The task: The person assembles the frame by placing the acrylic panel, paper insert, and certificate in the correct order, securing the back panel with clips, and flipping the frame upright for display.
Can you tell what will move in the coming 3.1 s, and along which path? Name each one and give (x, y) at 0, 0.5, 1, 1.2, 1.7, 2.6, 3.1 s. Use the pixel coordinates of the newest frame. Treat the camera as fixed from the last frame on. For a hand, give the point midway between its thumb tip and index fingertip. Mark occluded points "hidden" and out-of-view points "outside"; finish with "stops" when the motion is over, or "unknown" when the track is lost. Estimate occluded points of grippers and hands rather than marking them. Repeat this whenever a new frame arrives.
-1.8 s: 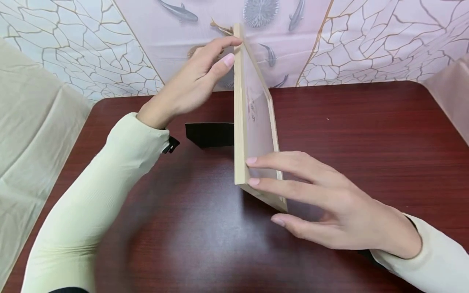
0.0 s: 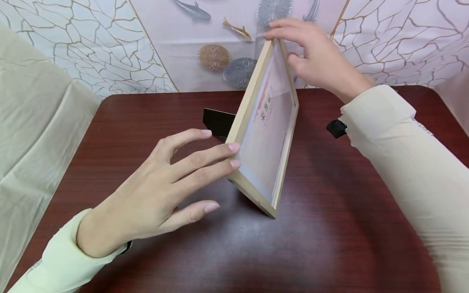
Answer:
wooden picture frame with certificate: (267, 128) (262, 126) (263, 122) (265, 120) (270, 116) (268, 108) (268, 107)
left hand: (234, 182) (210, 152) (198, 129) (198, 125) (200, 113) (200, 105) (199, 104)
right hand: (283, 47) (309, 54) (330, 79) (331, 87) (351, 101) (352, 95) (352, 95)

